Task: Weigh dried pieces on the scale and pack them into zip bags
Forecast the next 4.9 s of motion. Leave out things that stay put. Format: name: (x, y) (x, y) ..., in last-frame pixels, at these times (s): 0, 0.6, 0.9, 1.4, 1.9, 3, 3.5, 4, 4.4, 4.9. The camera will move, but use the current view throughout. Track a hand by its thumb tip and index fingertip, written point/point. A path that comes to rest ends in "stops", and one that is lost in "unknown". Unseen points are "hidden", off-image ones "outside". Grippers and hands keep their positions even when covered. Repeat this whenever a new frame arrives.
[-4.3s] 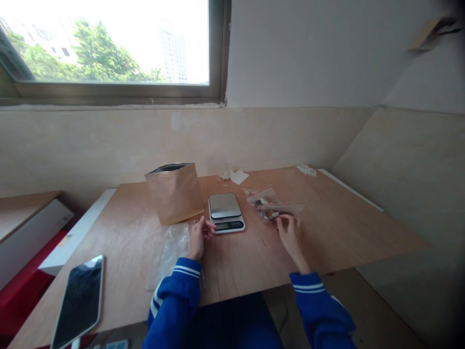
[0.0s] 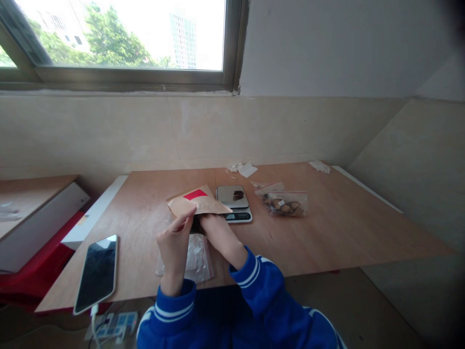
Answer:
brown paper pouch: (196, 205) (196, 202) (195, 202) (196, 203) (195, 196) (199, 200) (197, 200) (194, 198) stops
clear zip bag with red seal: hidden hidden hidden hidden hidden hidden hidden (209, 241) (213, 245) (203, 256)
curved dried strip: hidden hidden (194, 225) (137, 280) (137, 280) (137, 280) (171, 251) (198, 228) (214, 216) (200, 234)
left hand: (190, 216)/(191, 209) (187, 211)/(188, 204) (184, 209)/(186, 202) (186, 208)/(186, 200) (181, 193)/(181, 187) (185, 200)/(187, 194) (183, 201)/(185, 194) (178, 195)/(181, 191) (174, 193)/(175, 188) (173, 193)/(173, 188)
right hand: (203, 218)/(196, 213) (208, 221)/(200, 212) (210, 223)/(202, 214) (227, 211)/(223, 204) (230, 194)/(228, 190) (177, 263)/(168, 258) unknown

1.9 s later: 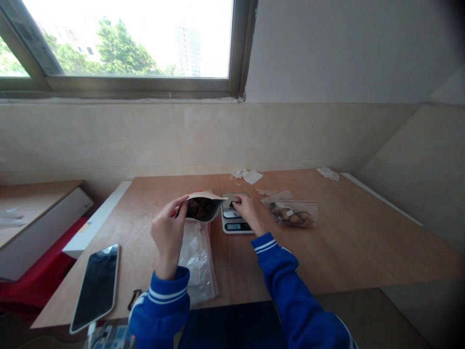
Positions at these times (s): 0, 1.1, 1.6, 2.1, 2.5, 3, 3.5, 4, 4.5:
clear zip bag with red seal: hidden hidden hidden (214, 257) (219, 263) (207, 272) (209, 276) stops
curved dried strip: (134, 299) (134, 299) (173, 266) (203, 242) (219, 228) (204, 247) (234, 206) hidden hidden
bunch of brown dried slices: (235, 202) (241, 209) stops
left hand: (185, 203)/(185, 197) (189, 210)/(191, 203) (187, 212)/(189, 204) (182, 205)/(185, 201) (178, 202)/(179, 197) (177, 203)/(177, 197) (179, 206)/(180, 201) (185, 220)/(187, 214) (185, 220)/(187, 215)
right hand: (235, 203)/(232, 198) (180, 278)/(170, 272) unknown

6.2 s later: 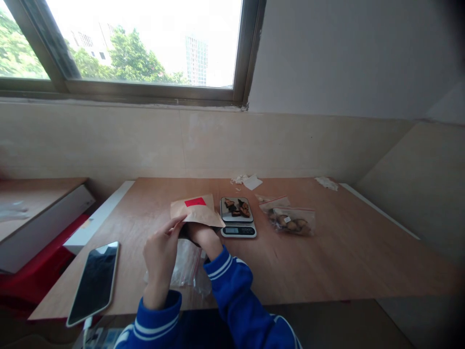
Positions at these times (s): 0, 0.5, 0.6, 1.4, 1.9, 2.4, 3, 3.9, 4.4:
round brown dried slice: hidden hidden hidden hidden hidden (247, 196) (254, 203) (256, 207) hidden
left hand: (180, 223)/(182, 216) (185, 224)/(186, 217) (185, 225)/(187, 218) (185, 223)/(186, 216) (176, 216)/(175, 209) (173, 216)/(171, 209) (174, 217)/(172, 210) (174, 218)/(173, 211) (173, 207)/(171, 202)

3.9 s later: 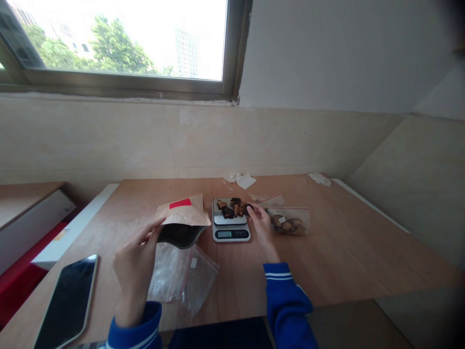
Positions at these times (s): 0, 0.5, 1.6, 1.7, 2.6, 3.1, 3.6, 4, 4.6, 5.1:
brown paper pouch: (182, 219) (181, 216) (174, 195) stops
clear zip bag with red seal: (199, 279) (199, 279) (199, 279) (204, 280) (217, 244) (224, 226) (203, 224) (205, 226) stops
round brown dried slice: (249, 208) hidden (250, 238) (251, 241) (263, 240) stops
left hand: (157, 227)/(157, 219) (155, 214)/(153, 209) (193, 248)/(191, 248) (199, 257)/(196, 261) unknown
right hand: (249, 207)/(249, 204) (253, 225)/(251, 221) (248, 236)/(245, 230) (250, 240)/(246, 233) (229, 257)/(221, 255) (238, 234)/(236, 240) (234, 216)/(230, 206) (232, 214)/(229, 206) (234, 209)/(233, 209) (233, 208)/(234, 210)

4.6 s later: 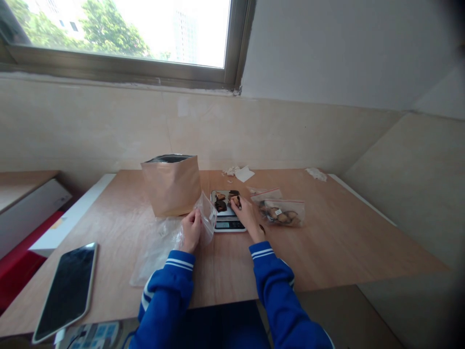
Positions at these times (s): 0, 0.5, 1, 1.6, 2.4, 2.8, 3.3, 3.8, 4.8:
bunch of brown dried slices: (230, 202) (228, 201) (215, 202) (221, 202) (227, 196) (210, 207) (202, 213) stops
right hand: (233, 201)/(231, 201) (231, 200)/(232, 202) (206, 203)/(208, 200) (220, 200)/(222, 196) (228, 202)/(228, 199) (205, 206)/(208, 204) (216, 202)/(213, 201) (236, 224)/(231, 221) (217, 201)/(214, 198)

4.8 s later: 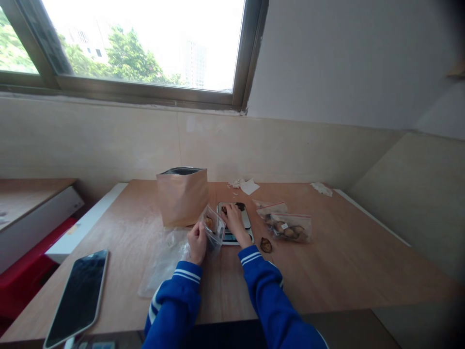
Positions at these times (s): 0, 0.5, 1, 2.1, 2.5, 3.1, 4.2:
clear zip bag with red seal: (212, 229) (211, 230) (213, 230) (216, 231) (223, 236) (231, 241) (232, 241)
bunch of brown dried slices: (211, 226) (211, 226) (211, 228) (218, 234) (225, 240) (233, 246) (234, 246)
left hand: (202, 223)/(202, 236) (201, 223)/(203, 235) (201, 223)/(202, 236) (208, 229)/(211, 240) (201, 222)/(200, 219) (214, 223)/(216, 228) (212, 227)/(211, 228)
right hand: (224, 213)/(221, 210) (219, 205)/(214, 201) (240, 211)/(235, 207) (219, 236)/(222, 224) (240, 226)/(232, 228) (252, 229)/(242, 236) (255, 231)/(250, 229)

